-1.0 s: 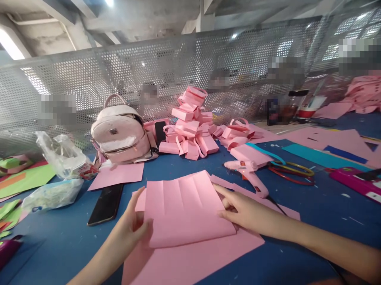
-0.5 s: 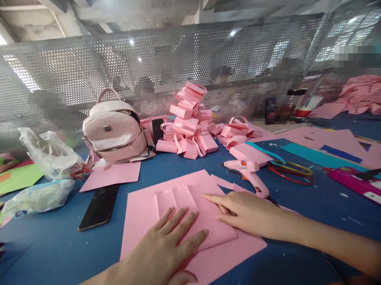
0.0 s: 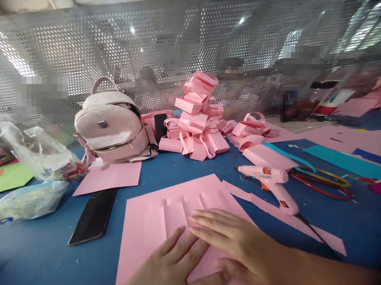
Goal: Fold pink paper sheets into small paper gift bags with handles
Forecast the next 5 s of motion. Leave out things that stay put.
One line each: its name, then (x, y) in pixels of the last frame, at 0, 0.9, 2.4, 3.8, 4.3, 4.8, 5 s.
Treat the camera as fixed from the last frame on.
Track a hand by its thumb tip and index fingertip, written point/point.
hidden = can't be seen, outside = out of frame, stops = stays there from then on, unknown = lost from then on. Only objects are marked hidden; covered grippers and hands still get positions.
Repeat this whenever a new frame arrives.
creased pink paper sheet: (188, 232) (186, 219) (187, 246) (201, 250) (198, 252) (210, 271) (206, 266)
left hand: (201, 272)/(230, 274) (187, 246)/(206, 236) outside outside (156, 258)/(173, 246) (181, 234)/(174, 225) (183, 216)/(168, 214)
right hand: (213, 269)/(189, 229) (206, 239)/(186, 213) (212, 241)/(191, 220) (219, 244)/(195, 224) (217, 243)/(195, 225) (223, 227)/(206, 219) (231, 213)/(215, 189)

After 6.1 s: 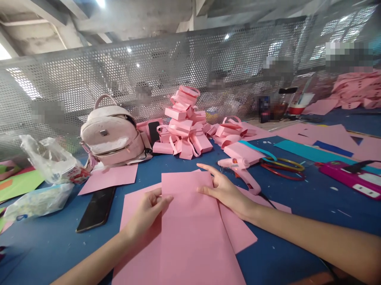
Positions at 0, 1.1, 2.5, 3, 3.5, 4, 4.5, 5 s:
creased pink paper sheet: (193, 230) (195, 231) (182, 237) (183, 245) (182, 232) (180, 225) (162, 250) (151, 250)
left hand: (176, 192)/(172, 204) (177, 198)/(172, 206) (166, 202)/(164, 214) (168, 204)/(165, 215) (164, 200)/(157, 214) (159, 194)/(144, 210) (163, 202)/(147, 211) (161, 203)/(146, 203)
right hand: (195, 186)/(197, 164) (196, 187)/(196, 168) (196, 180)/(205, 191) (200, 178)/(207, 194) (192, 189)/(211, 207) (190, 194)/(208, 211) (190, 182)/(202, 196) (163, 232)/(186, 257)

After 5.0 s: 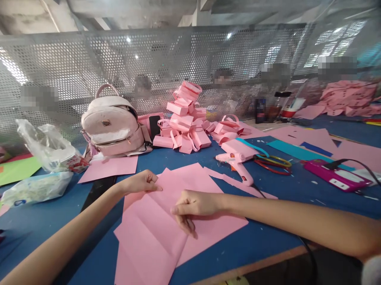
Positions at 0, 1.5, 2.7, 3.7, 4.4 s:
creased pink paper sheet: (156, 230) (160, 226) (165, 216) (164, 213) (163, 214)
left hand: (163, 191)/(149, 190) (161, 187)/(163, 183) (163, 179)/(163, 181) (165, 181)/(153, 187) (162, 180)/(162, 183)
right hand: (170, 212)/(189, 234) (139, 199)/(148, 219) (130, 219)/(145, 243) (174, 275)/(214, 283) (169, 233)/(196, 257)

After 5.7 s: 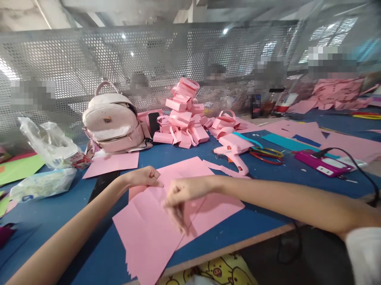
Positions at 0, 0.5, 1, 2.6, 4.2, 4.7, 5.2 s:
creased pink paper sheet: (154, 226) (154, 221) (176, 215) (195, 185) (179, 184) (183, 189) (182, 186)
left hand: (164, 184)/(167, 182) (163, 190)/(147, 185) (181, 187)/(163, 183) (162, 170)/(150, 179) (177, 199)/(174, 197) (180, 211)/(188, 199) (171, 203)/(181, 192)
right hand: (162, 207)/(181, 227) (185, 207)/(210, 228) (192, 177)/(191, 162) (217, 159)/(215, 155) (194, 187)/(184, 192) unknown

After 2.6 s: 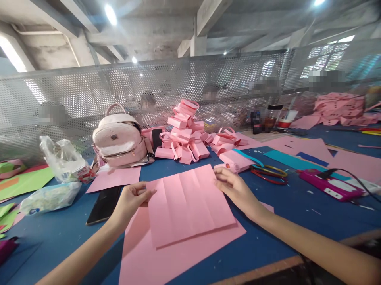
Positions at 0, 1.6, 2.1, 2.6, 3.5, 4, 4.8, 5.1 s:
creased pink paper sheet: (189, 204) (176, 202) (180, 208) (178, 204) (173, 175) (169, 194) (176, 200) (175, 200)
left hand: (158, 188)/(147, 196) (172, 219)/(170, 216) (175, 232)/(184, 219) (167, 222)/(177, 211) (152, 181)/(150, 188) (158, 193)/(163, 190) (167, 214)/(169, 220) (162, 209)/(162, 219)
right hand: (211, 178)/(210, 174) (190, 207)/(180, 211) unknown

